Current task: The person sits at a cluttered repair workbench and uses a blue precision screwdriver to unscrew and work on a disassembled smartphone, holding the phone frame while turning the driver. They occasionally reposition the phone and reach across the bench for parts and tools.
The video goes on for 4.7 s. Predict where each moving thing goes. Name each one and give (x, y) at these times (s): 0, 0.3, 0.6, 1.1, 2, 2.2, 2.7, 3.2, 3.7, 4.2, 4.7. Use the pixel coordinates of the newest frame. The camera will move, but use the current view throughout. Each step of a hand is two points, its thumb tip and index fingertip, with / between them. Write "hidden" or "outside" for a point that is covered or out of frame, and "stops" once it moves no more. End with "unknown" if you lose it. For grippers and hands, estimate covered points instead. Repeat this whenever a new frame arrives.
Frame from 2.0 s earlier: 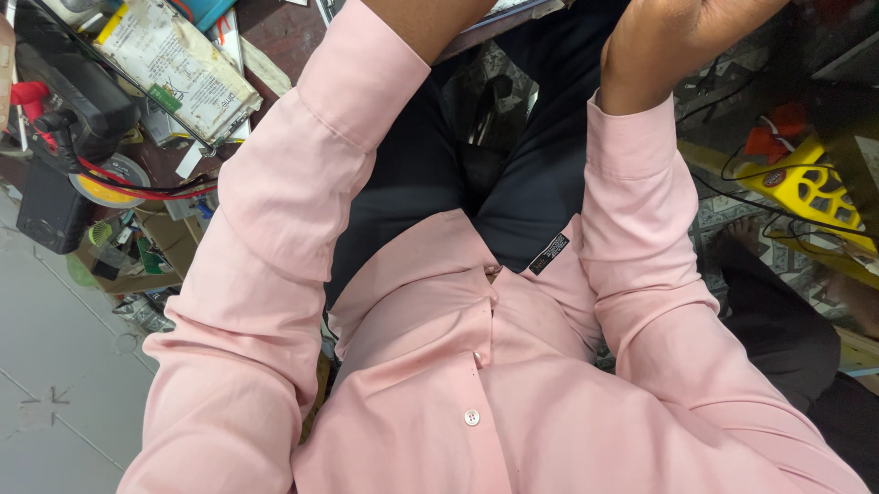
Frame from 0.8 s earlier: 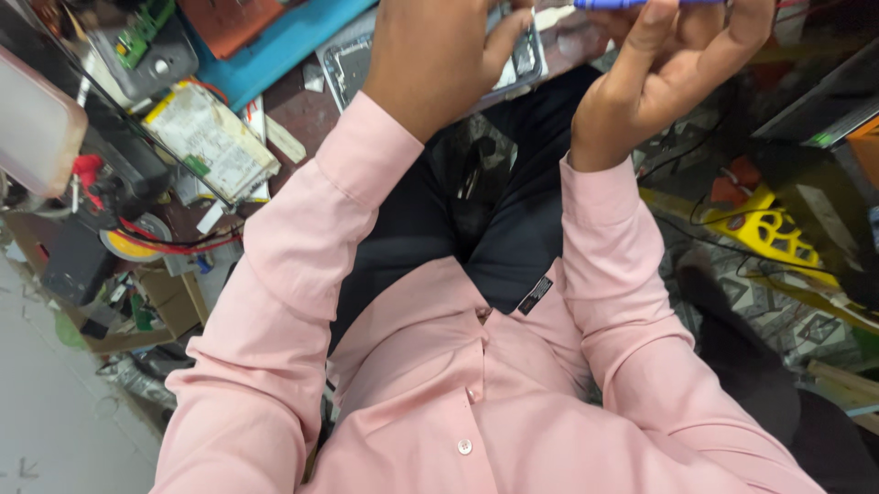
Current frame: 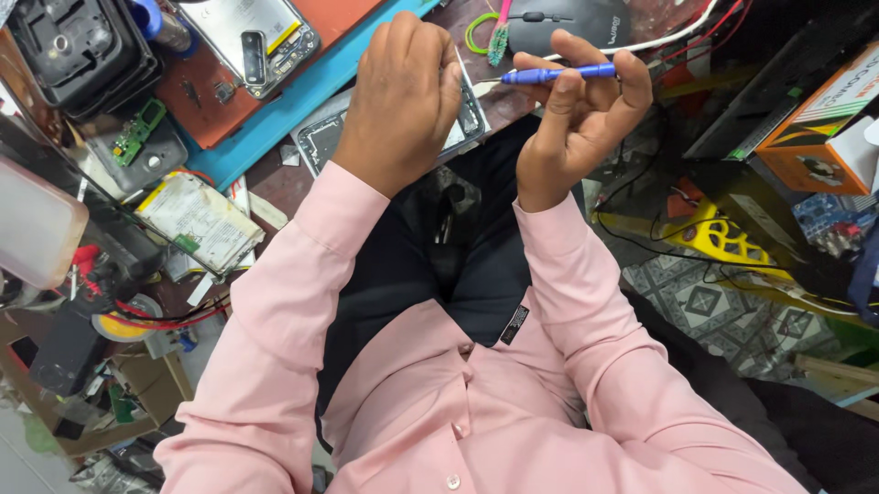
blue precision screwdriver: (556, 74) (562, 72) (566, 72) (568, 74) (569, 74) (570, 74) (570, 73) (558, 73) (530, 75) (516, 79) (498, 77)
left hand: (454, 75)/(443, 62) (461, 85)/(447, 75) (458, 88)/(449, 81) (453, 88)/(450, 81) (448, 84)/(446, 79) (448, 84)/(451, 73) (450, 86)/(443, 94) (447, 97)/(445, 103) (453, 106)/(456, 99) (455, 103)/(463, 90) (462, 97)/(461, 89)
right hand: (569, 79)/(624, 53) (576, 79)/(629, 56) (578, 77)/(637, 49) (581, 80)/(641, 48) (582, 80)/(633, 51) (584, 82)/(636, 52) (581, 76)/(642, 44) (575, 76)/(633, 51) (553, 78)/(607, 52) (541, 83)/(586, 55) (502, 78)/(518, 57)

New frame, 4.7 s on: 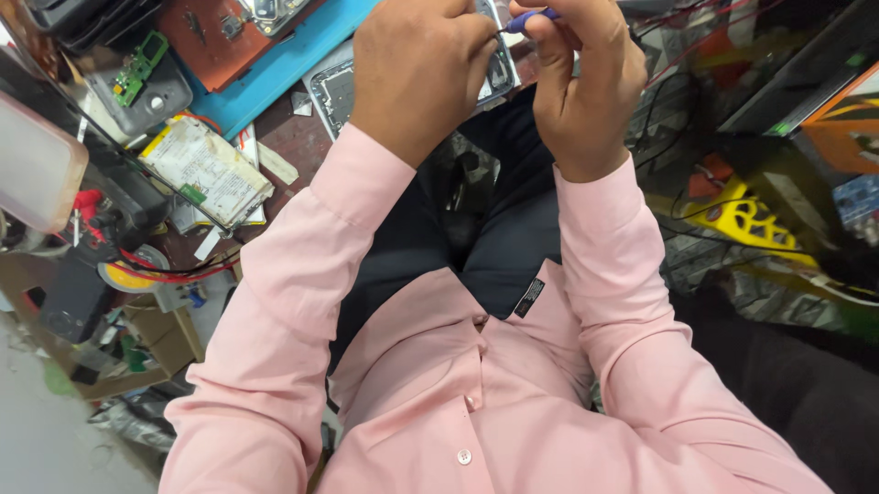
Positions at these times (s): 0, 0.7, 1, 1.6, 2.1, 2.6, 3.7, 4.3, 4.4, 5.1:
blue precision screwdriver: (533, 18) (514, 10) (514, 7) (509, 13) (517, 8) (536, 7) (690, 61) (628, 58) (622, 62) (596, 73)
left hand: (489, 45)/(488, 35) (496, 36)/(490, 22) (495, 35)/(489, 23) (493, 39)/(485, 25) (488, 46)/(485, 33) (269, 65)/(257, 68) unknown
right hand: (537, 20)/outside outside/(557, 0) outside/(573, 16) outside/(545, 16) outside (532, 4)/outside (706, 64)/(831, 49) (632, 57)/(749, 13) (622, 66)/(736, 19) (597, 79)/(692, 15)

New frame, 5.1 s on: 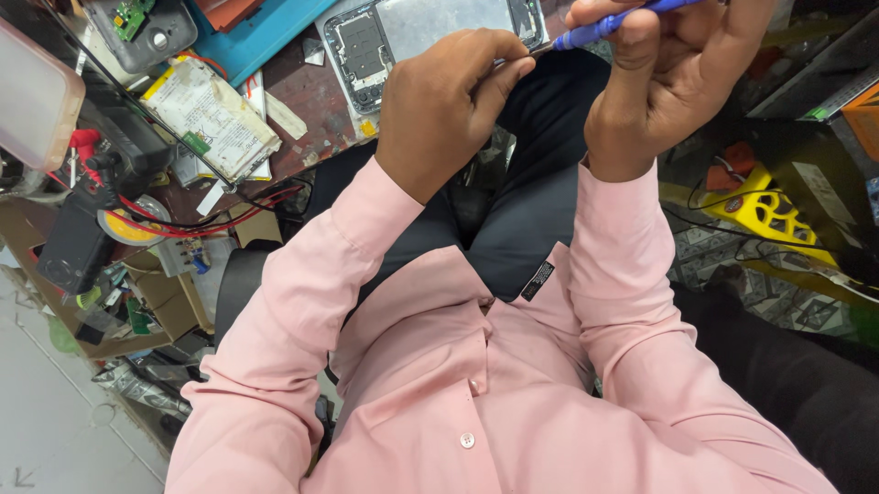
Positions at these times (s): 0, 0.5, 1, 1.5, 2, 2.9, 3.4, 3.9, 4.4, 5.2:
blue precision screwdriver: (625, 19) (628, 17) (635, 16) outside outside hidden hidden hidden hidden hidden
left hand: (528, 64)/(514, 54) (528, 63)/(511, 50) (525, 62)/(510, 49) (461, 20)/outside (453, 34)/outside (484, 64)/outside (442, 65)/(430, 1) (429, 55)/(422, 5) (431, 54)/(424, 4) (424, 52)/(422, 14)
right hand: (626, 27)/outside (641, 20)/outside (639, 21)/outside outside outside outside outside outside outside outside

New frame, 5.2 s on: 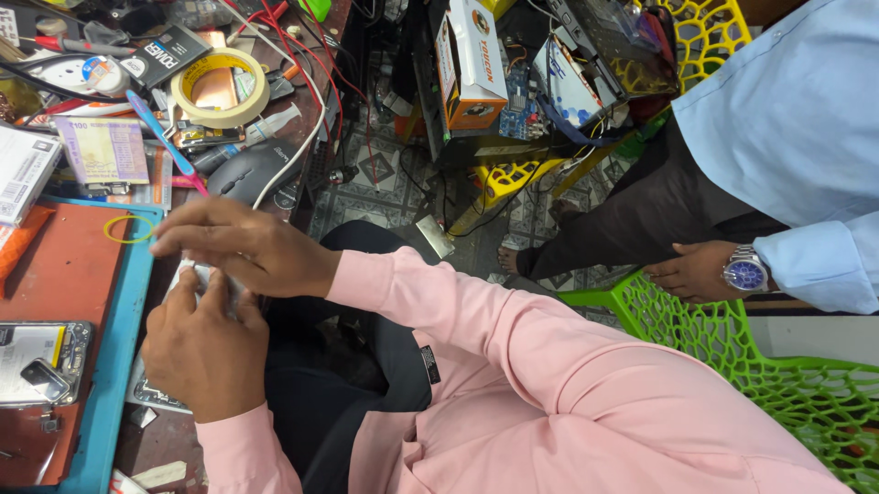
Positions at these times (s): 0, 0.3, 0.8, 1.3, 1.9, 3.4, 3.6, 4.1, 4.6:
left hand: (244, 297)/(221, 283) (245, 297)/(219, 281) (224, 306)/(211, 302) (223, 306)/(215, 295) (226, 316)/(211, 308) (231, 291)/(225, 274) stops
right hand: (192, 263)/(167, 252) (191, 263)/(168, 244) (190, 294)/(144, 279) (200, 286)/(160, 254) (208, 283)/(141, 264) (210, 280)/(186, 248) (210, 278)/(189, 245) stops

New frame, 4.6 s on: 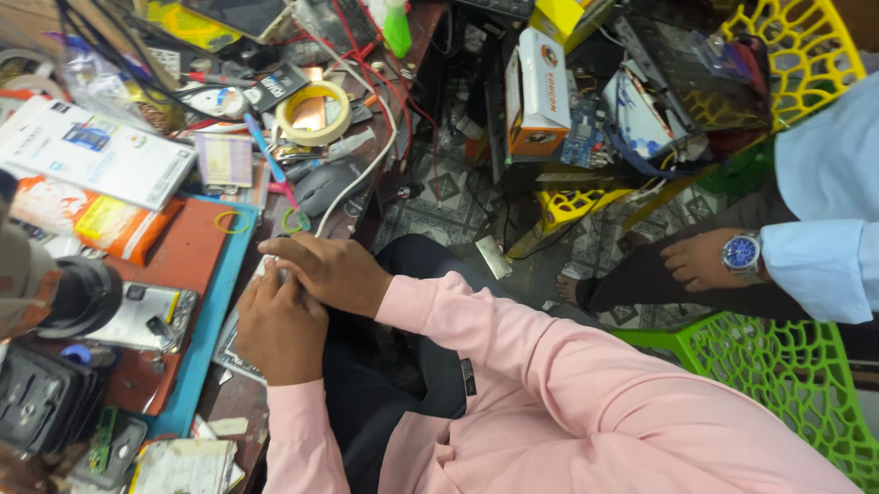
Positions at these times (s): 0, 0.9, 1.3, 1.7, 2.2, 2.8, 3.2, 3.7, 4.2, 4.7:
blue precision screwdriver: hidden hidden (412, 233) (381, 256) (377, 284) (394, 227) (379, 262) (380, 262) (378, 255) (379, 246)
left hand: (297, 283)/(292, 265) (175, 375)/(176, 370) (148, 347)/(153, 355) (127, 381)/(124, 383) (143, 357)/(125, 374) (334, 334)/(330, 333) (348, 329)/(343, 325) (344, 325)/(342, 321) (343, 321)/(348, 315) (350, 312)/(349, 307)
right hand: (284, 270)/(270, 242) (409, 151)/(477, 106) (382, 245)/(445, 196) (357, 274)/(398, 224) (351, 301)/(388, 248) (372, 244)/(432, 179) (358, 283)/(405, 210) (363, 280)/(408, 211) (363, 281)/(398, 203) (364, 272)/(406, 190)

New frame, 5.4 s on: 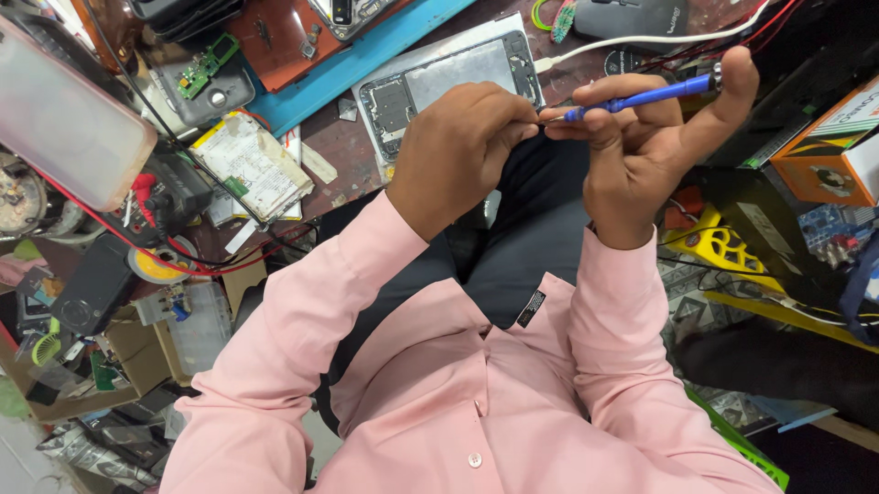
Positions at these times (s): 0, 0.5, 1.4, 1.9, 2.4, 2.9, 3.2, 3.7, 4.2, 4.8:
blue precision screwdriver: (637, 99) (626, 101) (683, 110) (603, 122) (523, 89) (559, 11) (545, 10) (533, 27) hidden hidden
left hand: (532, 129)/(525, 120) (524, 131)/(515, 119) (518, 133)/(506, 124) (506, 149)/(497, 140) (477, 113)/(477, 95) (466, 86)/(511, 40) (466, 78)/(510, 42) (469, 83)/(506, 43) (472, 82)/(497, 36) (474, 83)/(500, 33)
right hand: (597, 108)/(732, 77) (587, 106)/(723, 74) (649, 108)/(785, 112) (573, 129)/(685, 95) (503, 98)/(540, 63) (532, 36)/outside (531, 23)/outside (531, 40)/(558, 18) (529, 8)/(529, 19) (571, 25)/(579, 65)

